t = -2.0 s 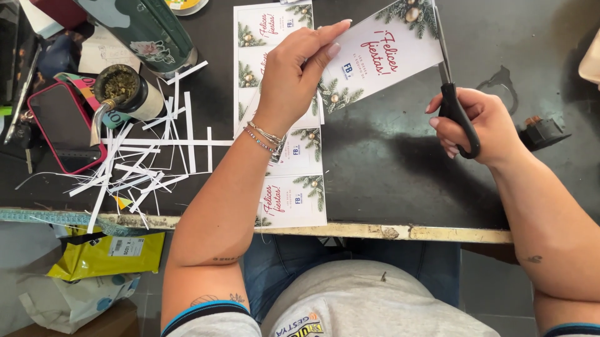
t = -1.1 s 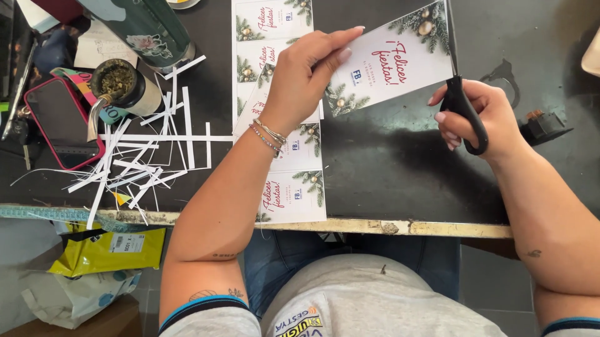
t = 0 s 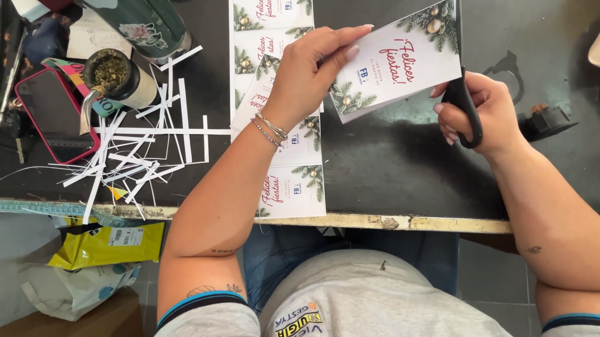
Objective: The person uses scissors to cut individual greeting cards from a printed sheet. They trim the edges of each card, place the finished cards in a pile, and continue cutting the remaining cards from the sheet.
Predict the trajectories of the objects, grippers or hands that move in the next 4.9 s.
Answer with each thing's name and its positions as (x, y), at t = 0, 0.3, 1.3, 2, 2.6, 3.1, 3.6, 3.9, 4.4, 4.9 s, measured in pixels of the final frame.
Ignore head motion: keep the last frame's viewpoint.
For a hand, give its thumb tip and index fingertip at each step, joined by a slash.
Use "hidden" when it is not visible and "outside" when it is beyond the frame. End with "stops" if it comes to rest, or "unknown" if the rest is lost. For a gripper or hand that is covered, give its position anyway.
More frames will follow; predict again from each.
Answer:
black-handled scissors: (459, 81) (459, 81) (464, 87) (468, 84) (442, 102) (437, 100) (440, 100) (437, 92) (434, 94) (420, 100)
Felices fiestas greeting card: (396, 61) (396, 61) (406, 51) (410, 43) (380, 68) (375, 67) (378, 70) (342, 44) (345, 28) (363, 29)
white L-shaped paper offcut: hidden hidden hidden hidden hidden hidden hidden (401, 109) (382, 106) (382, 106)
left hand: (351, 48)/(367, 29) (352, 49)/(367, 29) (366, 67)/(356, 16) (360, 51)/(346, 11) (395, 108)/(403, 112) (393, 101)/(395, 95) (398, 101)/(402, 89) (360, 79)/(356, 80) (345, 60)/(333, 36) (351, 48)/outside
right hand: (436, 106)/(436, 103) (437, 106)/(436, 104) (441, 99)/(444, 98) (444, 96)/(448, 94) (411, 121)/(415, 115) (411, 122)/(414, 120) (412, 118)/(416, 116) (421, 124)/(420, 119) (420, 128)/(418, 118) (409, 133)/(408, 124)

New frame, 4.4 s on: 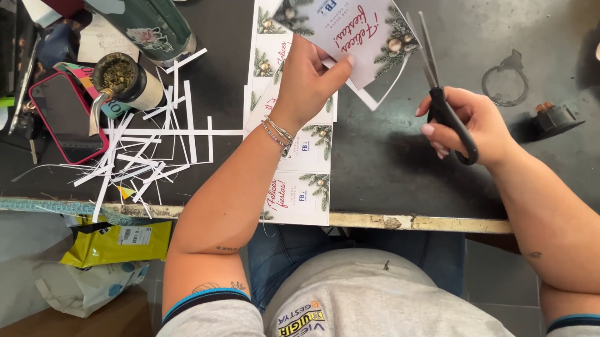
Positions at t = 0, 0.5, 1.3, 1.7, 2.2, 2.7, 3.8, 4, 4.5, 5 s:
black-handled scissors: (438, 95) (424, 100) (428, 97) (430, 96) (430, 95) (430, 95) (429, 95) (429, 95) (447, 100) (449, 105)
Felices fiestas greeting card: (349, 30) (367, 31) (377, 37) (378, 38) (380, 38) (380, 38) (382, 39) (381, 39) (402, 54) (403, 58)
left hand: (349, 61)/(337, 38) (355, 49)/outside (365, 62)/(373, 38) (367, 63)/(373, 39) (367, 63)/(374, 40) (369, 64)/(372, 37) (369, 65)/(372, 37) (370, 65)/(372, 36) (388, 88)/(395, 58) (389, 89)/(397, 61)
right hand: (424, 128)/(422, 118) (413, 133)/(412, 124) (414, 129)/(411, 123) (415, 128)/(412, 122) (415, 127)/(413, 121) (415, 126)/(415, 123) (411, 124)/(418, 121) (410, 123)/(416, 121) (420, 121)/(424, 118) (419, 118)/(431, 118)

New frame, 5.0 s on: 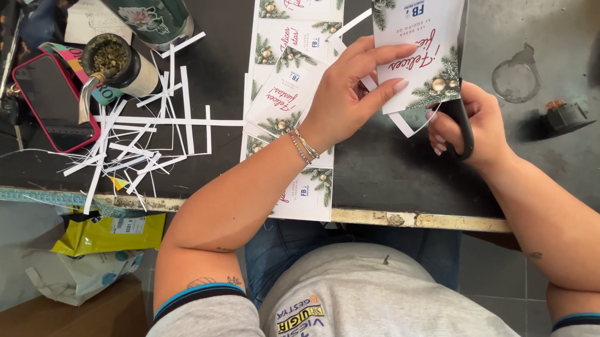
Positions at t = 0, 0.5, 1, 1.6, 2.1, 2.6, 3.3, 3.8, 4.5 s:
black-handled scissors: (461, 99) (458, 104) (456, 106) (472, 99) (469, 104) (481, 97) (477, 97) (522, 39) (512, 39)
Felices fiestas greeting card: (418, 47) (418, 47) (417, 46) (433, 61) (431, 60) (443, 75) (444, 79) (419, 55) (433, 33)
white L-shaped paper offcut: (408, 132) (408, 132) (408, 132) (408, 132) (408, 132) (408, 132) (408, 132) (408, 132) (369, 73)
left hand: (401, 80)/(411, 50) (400, 81)/(410, 49) (400, 81)/(409, 50) (412, 102)/(424, 72) (411, 100)/(422, 72) (419, 118)/(432, 90) (419, 117)/(433, 91) (403, 94)/(413, 70) (350, 40)/(352, 3)
right hand: (429, 112)/(441, 112) (426, 111)/(436, 108) (425, 111)/(435, 108) (434, 116)/(441, 104) (436, 118)/(434, 102) (434, 104)/(445, 83) (433, 101)/(442, 81) (476, 64)/(482, 61) (451, 82)/(477, 64)

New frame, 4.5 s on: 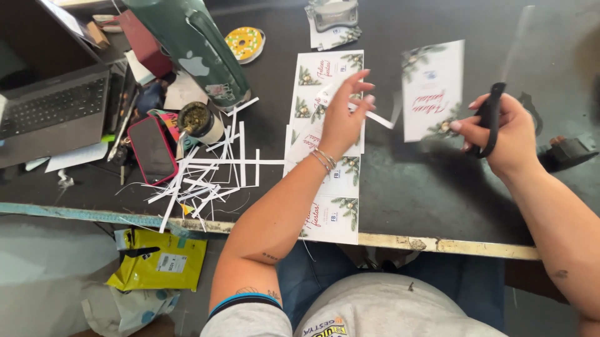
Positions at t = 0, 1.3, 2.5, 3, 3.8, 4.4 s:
black-handled scissors: (497, 92) (472, 102) (454, 66) outside outside outside
Felices fiestas greeting card: (433, 91) (404, 137) (300, 2) (296, 17) (330, 18) (331, 39)
grey metal paperweight: (335, 14) (335, 14) (335, 14) (331, 4) outside (322, 8)
left hand: (368, 98)/(368, 74) (246, 135)/(241, 118) (298, 16)/(282, 9) (295, 27)/(291, 14) (330, 40)/(318, 17) (330, 35)/(295, 6)
right hand: (453, 126)/(474, 111) (440, 137)/(457, 123) (425, 92)/(441, 85) (360, 15)/outside outside (347, 3)/outside

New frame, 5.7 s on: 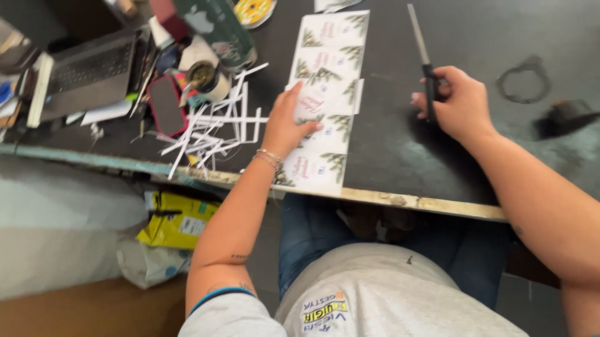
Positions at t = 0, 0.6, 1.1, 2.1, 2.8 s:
black-handled scissors: (427, 71) (427, 66) (433, 62) (427, 73) (413, 87)
Felices fiestas greeting card: (314, 101) (296, 105) (301, 102) (337, 129) (343, 130)
left hand: (321, 125)/(300, 82) (301, 127)/(279, 84) (297, 122)/(282, 91) (316, 109)/(315, 89) (343, 150)/(347, 99)
right hand: (415, 100)/(426, 82) (413, 93)/(427, 77) (424, 91)/(437, 70) (413, 102)/(423, 86) (403, 114)/(411, 98)

